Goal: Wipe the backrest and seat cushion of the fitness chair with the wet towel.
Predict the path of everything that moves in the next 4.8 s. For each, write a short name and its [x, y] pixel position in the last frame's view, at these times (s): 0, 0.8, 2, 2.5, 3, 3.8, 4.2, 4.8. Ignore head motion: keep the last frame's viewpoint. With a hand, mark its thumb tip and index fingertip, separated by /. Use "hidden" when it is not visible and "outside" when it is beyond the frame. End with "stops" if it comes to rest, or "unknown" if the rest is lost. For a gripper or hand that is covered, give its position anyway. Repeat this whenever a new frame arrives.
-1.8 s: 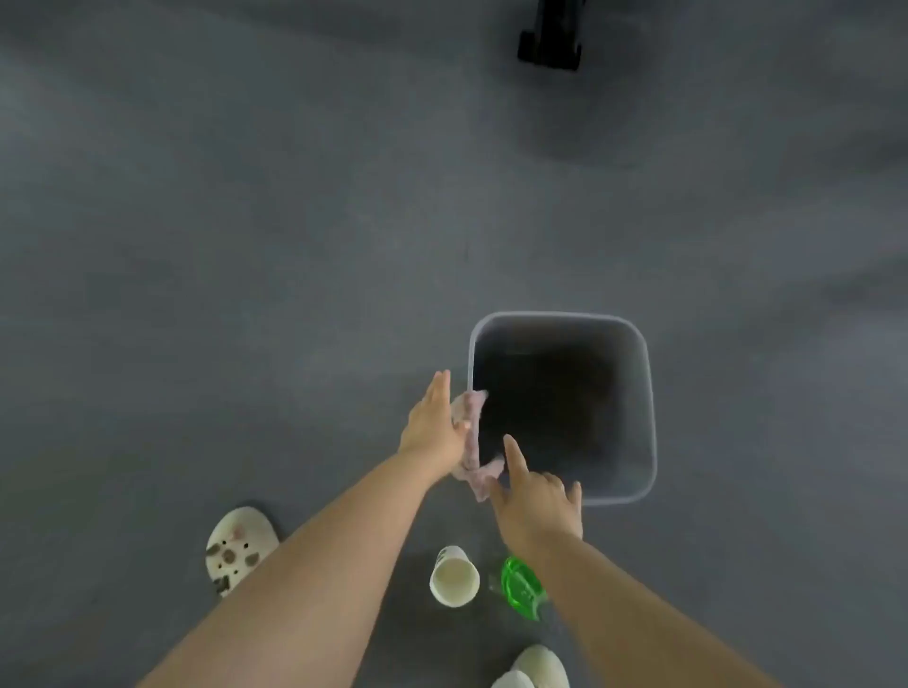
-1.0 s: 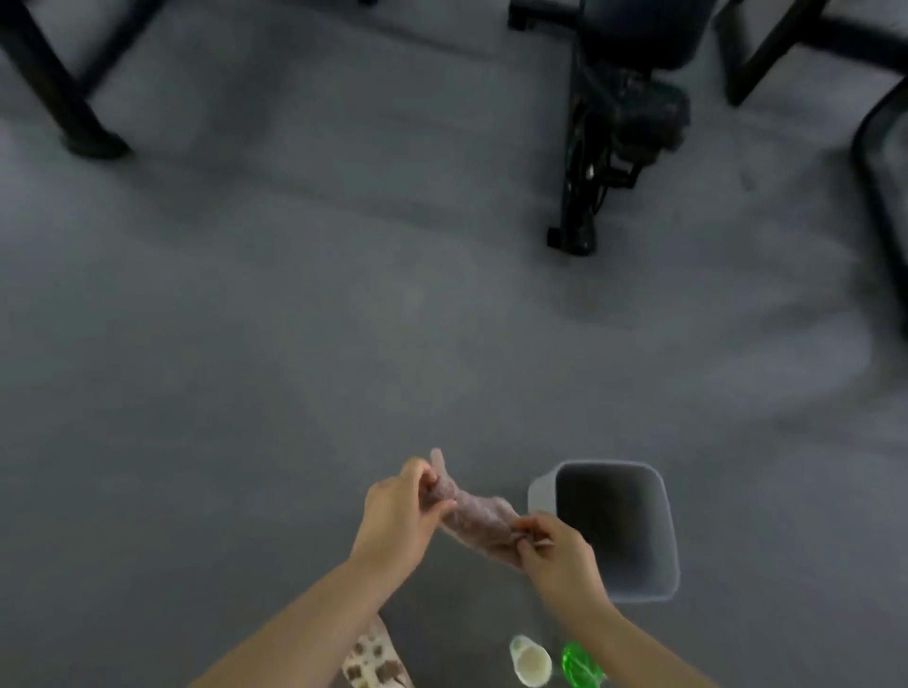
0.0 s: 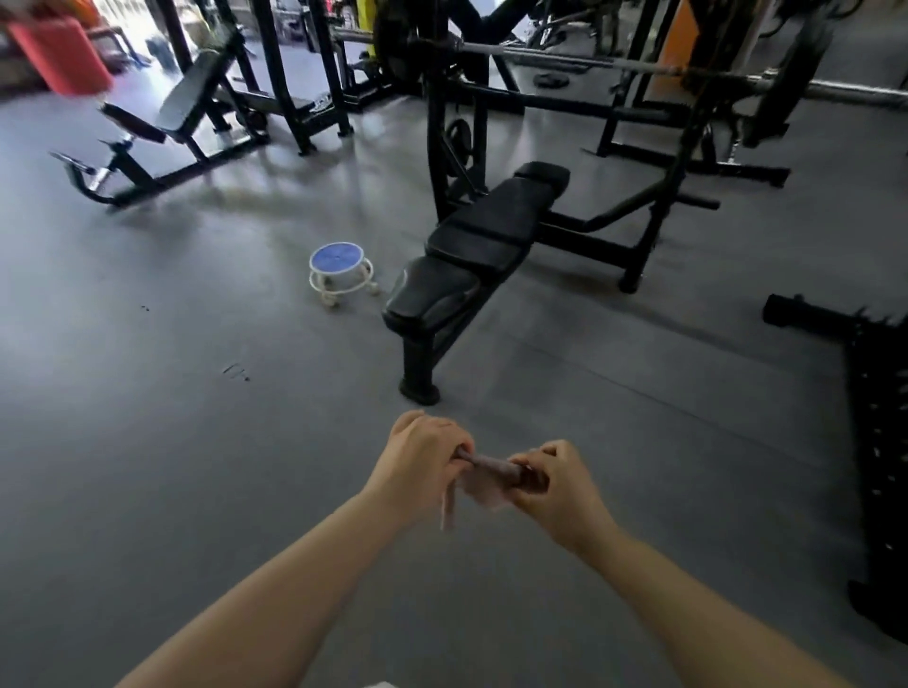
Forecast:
small pink towel: [484, 478] [347, 219] [426, 196] [436, 238] [441, 244] [436, 244] [447, 226] [468, 223]
left hand: [459, 467]/[463, 465] [336, 198]/[340, 198] [436, 187]/[439, 191] [437, 235]/[448, 236] [431, 241]/[447, 247] [427, 250]/[440, 247] [444, 231]/[455, 221] [465, 223]/[475, 219]
right hand: [502, 493]/[500, 471] [372, 222]/[371, 224] [421, 201]/[421, 201] [443, 245]/[450, 245] [439, 240]/[447, 249] [429, 234]/[438, 251] [443, 225]/[454, 220] [448, 234]/[464, 229]

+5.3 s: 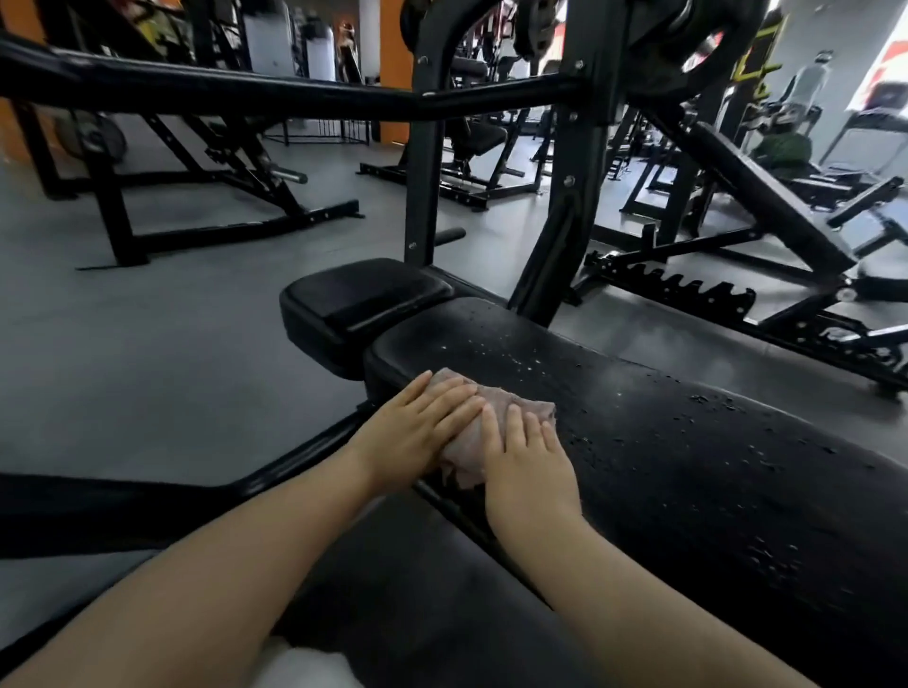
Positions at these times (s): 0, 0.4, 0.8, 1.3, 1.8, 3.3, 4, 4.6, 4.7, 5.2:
small pink towel: [480, 423] [403, 372] [382, 366] [369, 354] [393, 362] [403, 376] [397, 379] [417, 326] [431, 316] [403, 345]
left hand: [443, 439]/[471, 398] [380, 394]/[401, 343] [368, 387]/[352, 362] [340, 308]/[353, 303] [382, 317]/[360, 317] [355, 322]/[360, 348] [385, 334]/[391, 331] [446, 338]/[451, 318] [453, 331]/[460, 311] [415, 347]/[421, 325]
right hand: [483, 458]/[488, 386] [398, 397]/[408, 337] [390, 412]/[398, 346] [385, 337]/[374, 331] [448, 316]/[427, 291] [457, 319]/[449, 305] [425, 364]/[439, 337] [447, 353]/[439, 335] [450, 349]/[449, 323] [436, 375]/[440, 355]

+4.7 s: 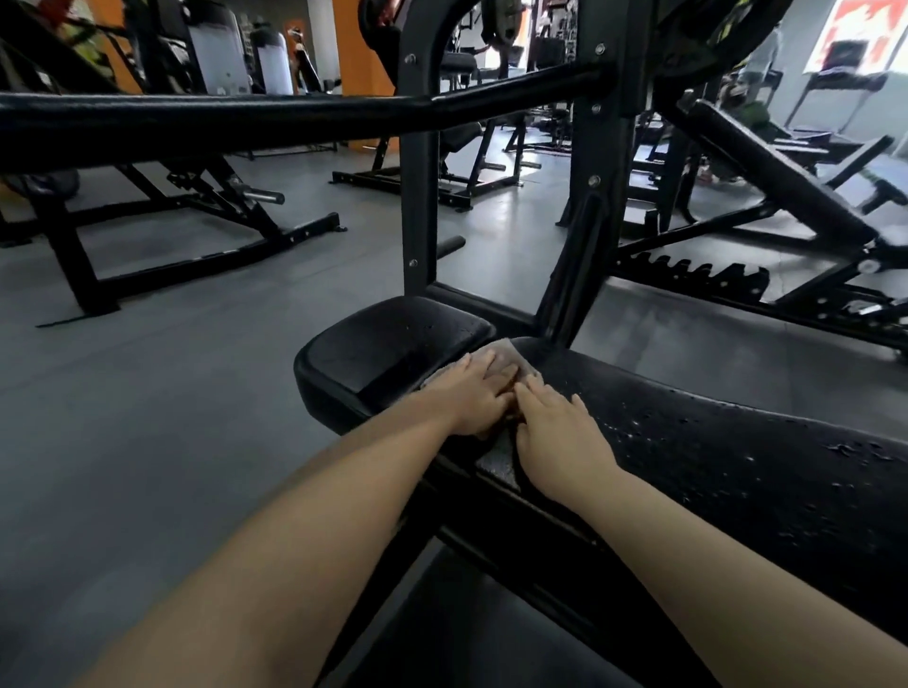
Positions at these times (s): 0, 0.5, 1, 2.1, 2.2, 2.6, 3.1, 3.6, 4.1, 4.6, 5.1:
small pink towel: [485, 372] [461, 417] [484, 394] [450, 435] [451, 439] [485, 483] [555, 519] [597, 509] outside outside outside
left hand: [514, 387]/[513, 357] [480, 422]/[478, 387] [497, 395]/[497, 366] [458, 439]/[419, 417] [470, 440]/[423, 433] [525, 473]/[482, 422] [624, 567]/[577, 484] [534, 507]/[554, 475] outside/[833, 646] outside outside
right hand: [522, 417]/[511, 379] [525, 467]/[517, 431] [526, 485]/[524, 456] [527, 467]/[517, 431] [527, 466]/[517, 430] [580, 471]/[548, 439] [610, 546]/[593, 503] [527, 554]/[561, 473] outside outside outside

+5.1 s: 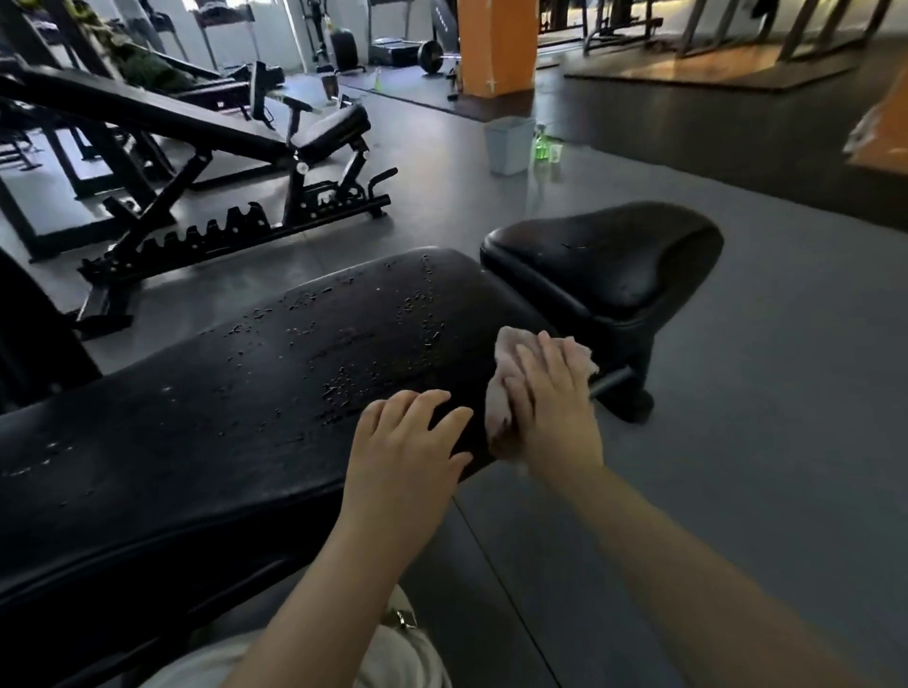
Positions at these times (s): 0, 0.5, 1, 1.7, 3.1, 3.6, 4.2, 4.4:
small pink towel: [531, 380] [532, 370] [527, 404] [465, 438] [293, 523] [54, 613] [54, 628] [68, 622]
left hand: [454, 478]/[454, 423] [448, 465]/[460, 419] [423, 493]/[434, 427] [391, 529]/[409, 449] [210, 587]/[222, 539] outside [70, 597]/[44, 639] [67, 565]/[52, 633]
right hand: [498, 384]/[512, 351] [523, 340]/[539, 306] [500, 392]/[564, 383] [440, 414]/[514, 429] [347, 557]/[266, 583] [146, 636]/outside [111, 623]/[111, 607] [58, 592]/[81, 585]

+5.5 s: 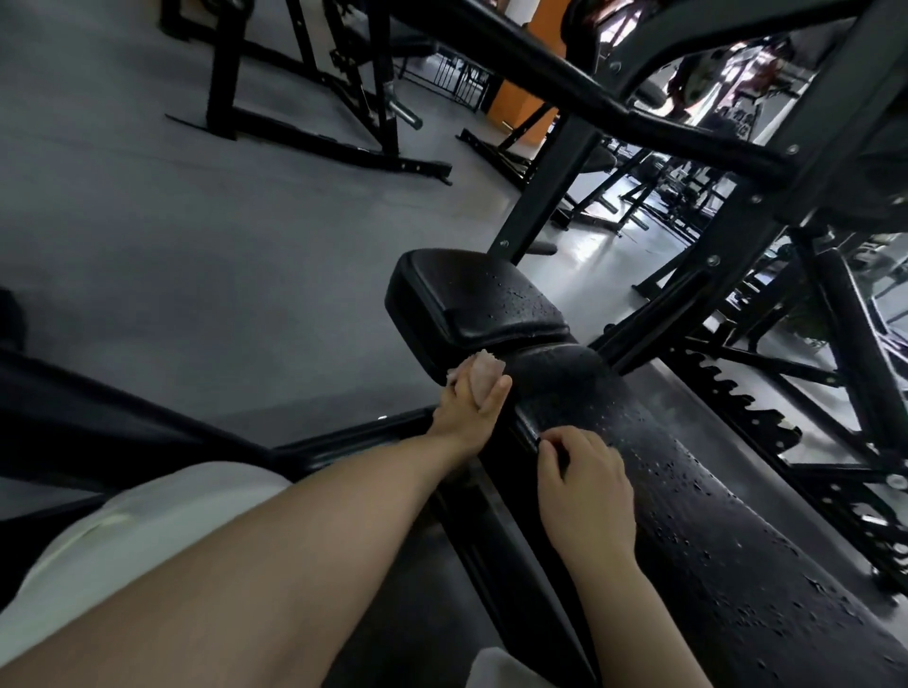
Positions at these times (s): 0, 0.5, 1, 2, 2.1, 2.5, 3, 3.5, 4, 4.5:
small pink towel: [478, 379] [493, 387] [524, 381] [484, 282] [466, 311] [506, 308] [503, 308] [464, 307] [441, 319] [421, 287]
left hand: [519, 373]/[477, 354] [540, 399]/[514, 365] [534, 395]/[546, 375] [503, 316]/[516, 298] [487, 340]/[500, 331] [510, 350]/[558, 340] [513, 346]/[540, 343] [471, 358]/[484, 361] [443, 323]/[456, 309] [434, 288]/[403, 258]
right hand: [549, 438]/[542, 429] [548, 439]/[541, 425] [554, 442]/[538, 428] [538, 350]/[533, 339] [523, 357]/[522, 350] [527, 352]/[522, 352] [531, 361]/[520, 353] [528, 322]/[511, 319] [478, 315]/[458, 302] [459, 311]/[447, 277]

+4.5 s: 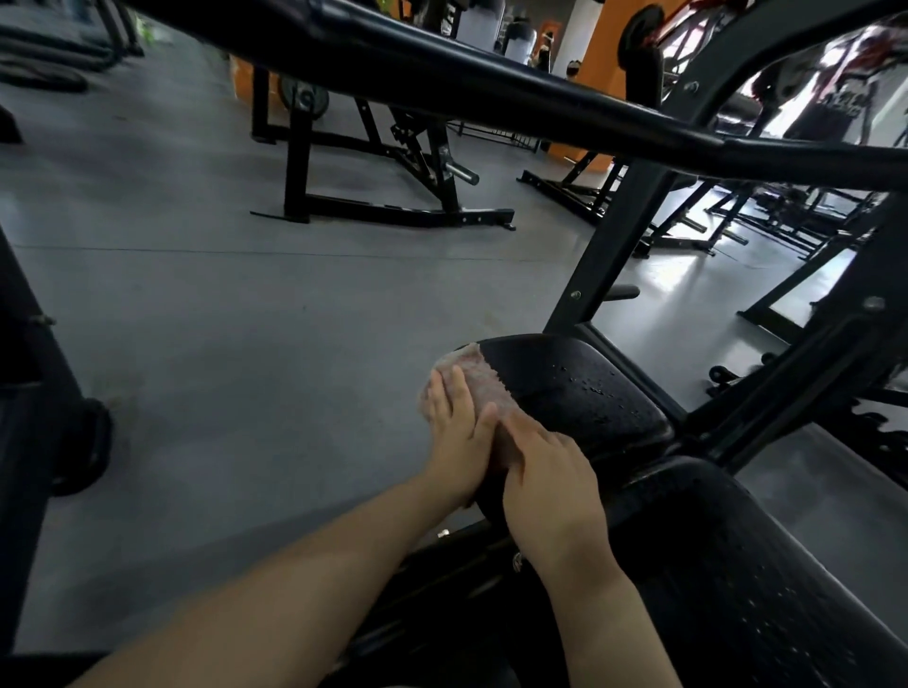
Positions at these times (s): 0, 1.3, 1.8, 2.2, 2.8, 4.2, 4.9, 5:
small pink towel: [472, 399] [507, 347] [498, 351] [468, 392] [478, 382] [508, 472] [500, 471] [497, 478]
left hand: [488, 401]/[449, 363] [531, 272]/[538, 339] [503, 285]/[510, 341] [460, 347]/[469, 352] [474, 349]/[469, 341] [549, 475]/[464, 438] [552, 485]/[459, 430] [546, 500]/[465, 437]
right hand: [519, 442]/[502, 393] [499, 362]/[512, 351] [491, 365]/[504, 355] [476, 446]/[471, 443] [521, 464]/[520, 418] [599, 536]/[587, 493] [603, 543]/[585, 487] [604, 544]/[586, 488]

